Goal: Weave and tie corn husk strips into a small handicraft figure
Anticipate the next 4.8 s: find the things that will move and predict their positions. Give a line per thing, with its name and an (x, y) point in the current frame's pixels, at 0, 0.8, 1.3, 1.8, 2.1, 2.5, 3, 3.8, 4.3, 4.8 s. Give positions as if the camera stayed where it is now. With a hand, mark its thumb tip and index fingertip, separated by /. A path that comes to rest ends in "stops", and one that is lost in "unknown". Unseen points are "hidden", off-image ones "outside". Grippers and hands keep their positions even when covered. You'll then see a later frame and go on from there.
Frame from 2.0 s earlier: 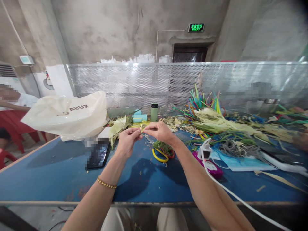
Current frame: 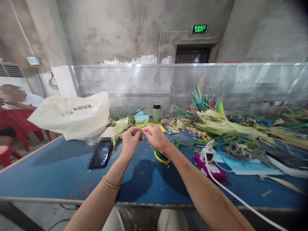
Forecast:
left hand: (143, 132)/(143, 131) (146, 136)/(146, 136) (144, 140)/(146, 140) (147, 135)/(147, 137) (147, 135)/(147, 137) (146, 134)/(146, 135) (145, 136)/(146, 135) (144, 134)/(145, 134) (142, 135)/(144, 134) (141, 133)/(142, 133)
right hand: (144, 132)/(144, 136) (147, 132)/(144, 133) (144, 132)/(141, 129) (147, 132)/(145, 133) (148, 132)/(146, 133) (147, 133)/(148, 134) (147, 130)/(144, 132) stops

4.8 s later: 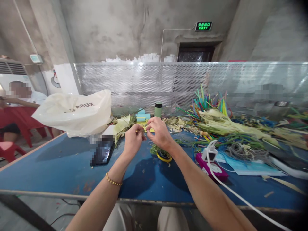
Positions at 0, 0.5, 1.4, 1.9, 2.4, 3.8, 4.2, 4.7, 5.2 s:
small corn husk figure: (145, 130) (139, 133) (147, 129) (147, 130) (146, 130) (145, 136) (146, 135) (147, 135) (145, 131)
left hand: (143, 131)/(144, 132) (138, 129)/(137, 130) (144, 130)/(145, 133) (144, 130)/(144, 132) (144, 130)/(144, 133) (145, 132)/(145, 132) (147, 134)/(147, 134) (146, 134)/(148, 134) (144, 131)/(143, 130)
right hand: (148, 131)/(147, 131) (148, 134)/(148, 135) (149, 131)/(149, 133) (149, 131)/(150, 133) (148, 132)/(149, 134) (144, 132)/(149, 135) (145, 128)/(150, 133) (146, 124)/(148, 133) (146, 124)/(149, 132)

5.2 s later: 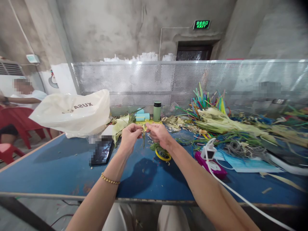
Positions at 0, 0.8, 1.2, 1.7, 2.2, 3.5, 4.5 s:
right hand: (145, 123)/(148, 131) (144, 131)/(144, 129) (143, 130)/(144, 130) (143, 130)/(146, 133) (144, 129)/(146, 132) (146, 129)/(147, 129) (149, 123)/(152, 126)

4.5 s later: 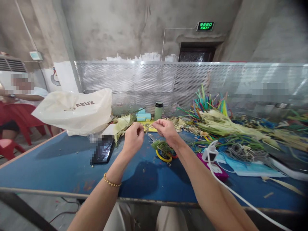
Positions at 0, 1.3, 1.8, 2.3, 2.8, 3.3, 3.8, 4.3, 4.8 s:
small corn husk figure: (145, 128) (148, 133) (149, 129) (145, 128) (150, 136) (145, 133) (140, 126) (147, 113) (151, 111)
tangled green string bundle: (162, 148) (158, 146) (161, 144) (162, 146) (167, 140) (181, 145) stops
scissors with yellow and red handles: (164, 155) (164, 155) (164, 155) (164, 155) (164, 155) (161, 152) (154, 147) (179, 146) (202, 140)
left hand: (142, 131)/(143, 132) (150, 130)/(146, 132) (150, 127)/(150, 134) (148, 128)/(146, 129) (152, 134)/(149, 135) (145, 130)/(143, 130) (138, 126)/(141, 125) (146, 117)/(149, 116) (150, 111)/(150, 112)
right hand: (152, 123)/(154, 126) (152, 120)/(157, 127) (156, 121)/(159, 128) (153, 124)/(157, 130) (161, 130)/(162, 130) (166, 152)/(161, 148) (151, 147)/(154, 140) (153, 135)/(154, 140) (163, 127)/(156, 134)

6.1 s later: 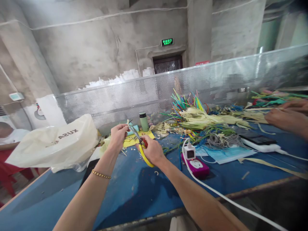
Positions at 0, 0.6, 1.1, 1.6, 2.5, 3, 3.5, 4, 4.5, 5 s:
small corn husk figure: (128, 126) (126, 129) (128, 132) (129, 131) (130, 133) (130, 130) (126, 139) (126, 143) stops
scissors with yellow and red handles: (141, 142) (140, 141) (142, 141) (144, 140) (144, 140) (145, 137) (140, 147) (133, 152) stops
left hand: (129, 129)/(130, 127) (127, 130)/(129, 129) (129, 131)/(128, 133) (130, 132)/(128, 133) (130, 133)/(129, 134) (130, 131)/(132, 130) (129, 139)/(128, 139) (129, 144)/(129, 144) stops
right hand: (137, 145)/(140, 140) (137, 145)/(140, 139) (139, 143)/(141, 138) (140, 141)/(142, 133) (139, 142)/(141, 133) (143, 137)/(144, 132) (138, 151)/(140, 149) (135, 154)/(137, 153) (134, 152)/(135, 152) (134, 151)/(135, 151)

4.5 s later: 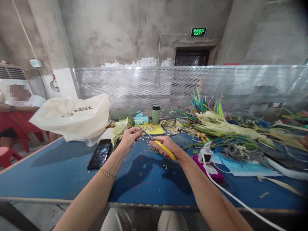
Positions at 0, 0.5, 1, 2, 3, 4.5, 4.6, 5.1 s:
small corn husk figure: (141, 132) (141, 132) (141, 132) (141, 137) (144, 141) (148, 139) stops
scissors with yellow and red handles: (156, 142) (156, 142) (156, 141) (166, 149) (171, 152) stops
left hand: (143, 133)/(143, 132) (143, 133)/(143, 132) (143, 132)/(143, 132) (142, 133)/(140, 133) (147, 141)/(144, 144) (151, 141)/(148, 142) stops
right hand: (149, 142)/(148, 143) (149, 142)/(147, 142) (150, 141)/(150, 144) (170, 150)/(167, 146) (147, 144)/(146, 146) (151, 136)/(150, 138) (151, 135)/(150, 136) (150, 138)/(150, 138)

